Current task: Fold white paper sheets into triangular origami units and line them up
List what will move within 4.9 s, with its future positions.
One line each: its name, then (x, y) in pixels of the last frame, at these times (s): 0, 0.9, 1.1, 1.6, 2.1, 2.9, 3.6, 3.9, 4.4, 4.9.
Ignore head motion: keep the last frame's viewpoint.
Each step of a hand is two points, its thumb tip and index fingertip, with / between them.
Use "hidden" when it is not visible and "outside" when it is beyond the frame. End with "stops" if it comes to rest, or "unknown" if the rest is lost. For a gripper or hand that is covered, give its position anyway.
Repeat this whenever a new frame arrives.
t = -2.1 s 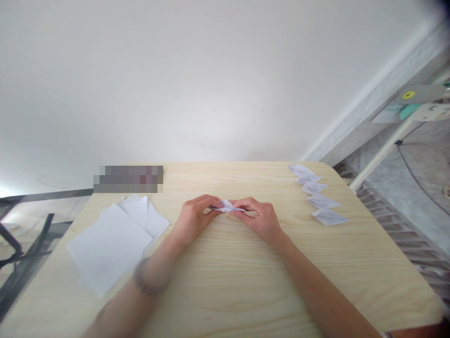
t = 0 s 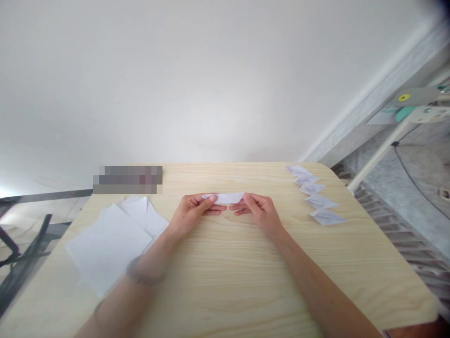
folded white origami piece: (225, 198) (224, 203) (224, 203) (225, 200) (228, 205) (229, 210) (226, 208) stops
left hand: (217, 199)/(223, 197) (220, 204)/(224, 199) (214, 196)/(227, 200) (219, 205)/(219, 192) (218, 210)/(225, 210) (223, 217)/(228, 210) (221, 210)/(222, 210) (221, 211)/(223, 208) (224, 212)/(225, 208) (221, 209)/(221, 207)
right hand: (244, 197)/(233, 200) (239, 203)/(231, 203) (243, 200)/(231, 202) (240, 205)/(233, 200) (238, 209)/(231, 206) (232, 217)/(228, 208) (235, 211)/(231, 208) (231, 212)/(227, 209) stops

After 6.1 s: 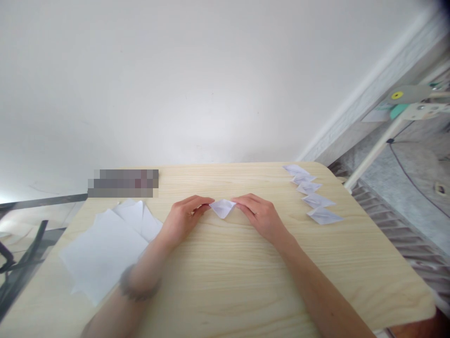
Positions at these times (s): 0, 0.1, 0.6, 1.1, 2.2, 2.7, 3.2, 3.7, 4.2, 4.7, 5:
folded white origami piece: (223, 208) (223, 209) (223, 203) (261, 172) (272, 170) stops
white paper sheet: (104, 253) (104, 253) (104, 253) (104, 253) (104, 253) (104, 253) (109, 253) (109, 252) (108, 250) (107, 240) (106, 240)
left hand: (209, 208)/(214, 205) (209, 208)/(214, 207) (207, 205)/(210, 203) (218, 211)/(221, 204) (216, 213)/(222, 206) (146, 244)/(150, 225) (130, 250)/(135, 240) (129, 246)/(142, 232) (132, 258)/(148, 219) (135, 243)/(143, 220) (132, 247)/(140, 219)
right hand: (242, 207)/(231, 203) (241, 207)/(232, 205) (239, 203)/(235, 202) (277, 170)/(273, 171) (258, 180)/(254, 178) (209, 207)/(204, 206) stops

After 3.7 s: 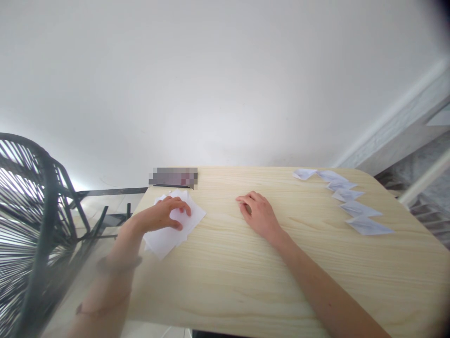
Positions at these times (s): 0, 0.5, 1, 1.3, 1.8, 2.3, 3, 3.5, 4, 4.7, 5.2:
white paper sheet: (168, 227) (168, 225) (166, 219) (166, 218) (166, 214) (175, 202) (250, 193) (247, 200) stops
left hand: (181, 226)/(188, 217) (183, 235)/(193, 207) (184, 225)/(188, 208) (183, 227)/(187, 206) (181, 228)/(189, 209) (189, 205)/(198, 193) (236, 195)/(245, 173) (242, 197)/(244, 197) (232, 186)/(238, 189) (244, 194)/(241, 191) (242, 196)/(239, 190)
right hand: (243, 204)/(237, 201) (243, 205)/(237, 202) (243, 205)/(237, 202) (243, 205)/(237, 202) (243, 205)/(236, 202) (242, 203)/(236, 201) (262, 189)/(266, 176) (257, 195)/(251, 193) (267, 200)/(253, 193) (260, 195)/(255, 193) (259, 197)/(255, 193)

